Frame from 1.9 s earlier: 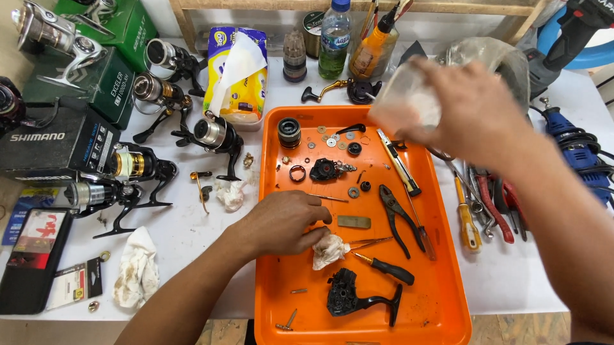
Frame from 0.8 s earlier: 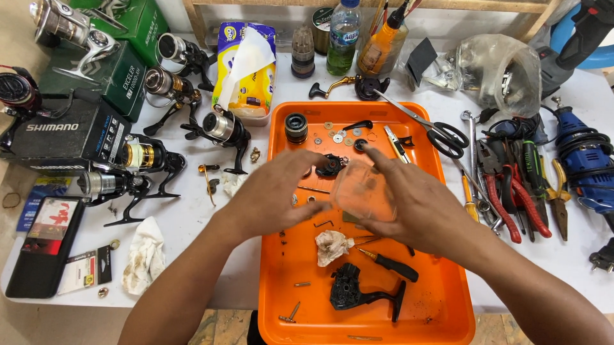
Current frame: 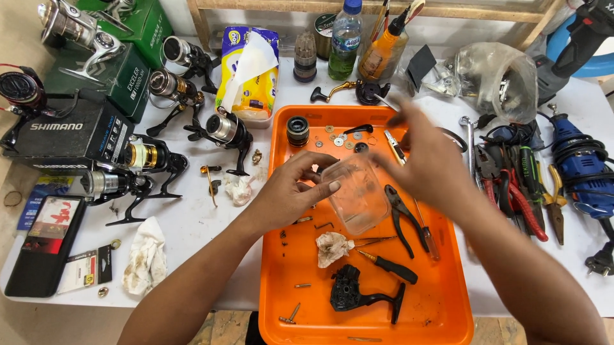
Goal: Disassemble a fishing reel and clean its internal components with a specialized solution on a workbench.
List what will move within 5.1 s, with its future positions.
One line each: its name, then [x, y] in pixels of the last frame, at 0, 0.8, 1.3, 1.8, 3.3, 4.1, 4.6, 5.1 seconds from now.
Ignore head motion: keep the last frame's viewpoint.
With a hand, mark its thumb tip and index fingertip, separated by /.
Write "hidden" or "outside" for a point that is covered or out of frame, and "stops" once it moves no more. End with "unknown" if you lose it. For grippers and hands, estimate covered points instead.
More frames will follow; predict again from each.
small clear plastic container: [357, 194] [345, 202] [333, 178] [339, 202] [352, 217] [352, 217] [352, 217] [330, 197]
Aqua bottle of green liquid: [344, 44] [345, 47] [348, 38] [408, 95] [397, 184] [406, 187] [398, 205] [390, 212]
blue bottle cap: [352, 5] [353, 9] [352, 5] [441, 58] [399, 153] [398, 172] [321, 166] hidden
left hand: [335, 183]/[338, 165] [334, 191]/[334, 171] [313, 161]/[314, 152] [330, 179]/[329, 174] [423, 168]/[388, 151] [392, 173]/[420, 160] [340, 169]/[337, 161] [322, 174]/[320, 171]
right hand: [366, 155]/[392, 93] [334, 44]/[356, 30] [336, 41]/[363, 12] [391, 112]/[435, 71] [383, 198]/[394, 150] [389, 203]/[391, 157] [379, 222]/[376, 176] [376, 228]/[378, 190]

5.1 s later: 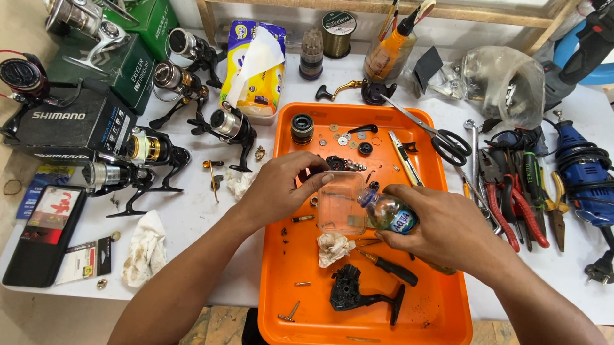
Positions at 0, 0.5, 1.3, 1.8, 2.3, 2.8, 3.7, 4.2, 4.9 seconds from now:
Aqua bottle of green liquid: [400, 218] [398, 219] [399, 222] [398, 222] [393, 212] [391, 196] [453, 244] [367, 20] [340, 42]
blue bottle cap: hidden hidden hidden hidden [324, 176] [364, 173] [459, 193] outside [349, 3]
left hand: [330, 178]/[328, 173] [333, 183]/[330, 181] [332, 179]/[331, 175] [332, 179]/[332, 176] [335, 180]/[339, 166] [377, 179]/[378, 158] [436, 197]/[469, 165] [324, 141]/[326, 133] [314, 159]/[315, 155]
right hand: [383, 233]/[386, 195] [380, 232]/[387, 195] [384, 239]/[387, 196] [383, 240]/[386, 197] [376, 229]/[381, 184] [370, 214]/[381, 156] [486, 235]/[414, 195] [351, 29]/outside [326, 31]/[363, 7]

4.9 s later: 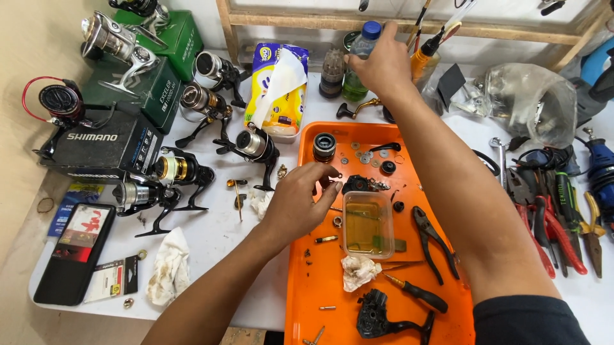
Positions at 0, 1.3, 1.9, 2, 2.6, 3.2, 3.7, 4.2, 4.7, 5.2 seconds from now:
Aqua bottle of green liquid: [361, 65] [367, 77] stops
gold bail wire with black arm: [237, 196] [237, 196] [237, 196] [237, 196] [237, 196] [221, 191] [342, 204] [360, 232] [357, 231] [356, 219]
left hand: [339, 184]/[339, 180] [346, 196]/[352, 191] [344, 196]/[350, 188] [343, 195]/[349, 188] [259, 162]/[234, 166] [216, 182]/[208, 200] [318, 207]/[318, 207] [350, 220]/[345, 212] [342, 237]/[338, 224] [340, 212]/[344, 207]
right hand: [348, 55]/[385, 32] [410, 214]/[409, 196] [402, 232]/[398, 220] [402, 234]/[397, 220] [409, 226]/[406, 213] [412, 226]/[410, 213] [414, 225]/[411, 212] [414, 229]/[412, 214] stops

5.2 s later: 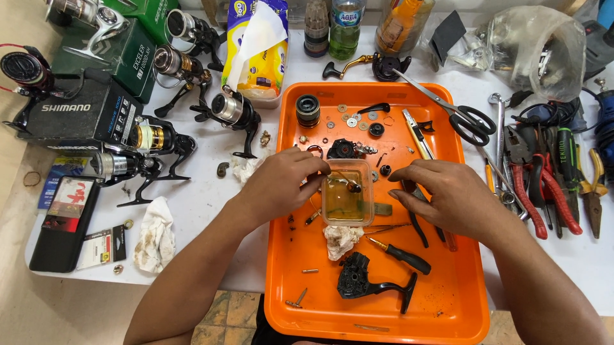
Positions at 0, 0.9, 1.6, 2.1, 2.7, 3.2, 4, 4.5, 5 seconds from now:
small clear plastic container: [346, 192] [346, 192] [346, 192] [346, 192] [346, 192] [346, 192] [348, 194] [346, 192] [332, 173]
gold bail wire with black arm: [339, 185] [335, 192] [344, 199] [344, 196] [344, 193] [344, 193] [344, 193] [344, 193] [330, 174]
left hand: [322, 178]/[328, 173] [308, 188]/[334, 187] [332, 205]/[341, 199] [333, 199]/[339, 191] [326, 180]/[329, 161] [324, 174]/[323, 159] [330, 177]/[331, 163] [325, 170]/[331, 166] [307, 152]/[314, 147]
right hand: [397, 194]/[394, 180] [396, 198]/[390, 181] [395, 194]/[392, 181] [393, 195]/[391, 180] [395, 198]/[391, 183] [395, 188]/[396, 175] [395, 193]/[391, 182] [389, 198]/[385, 182] [364, 235]/[362, 223]

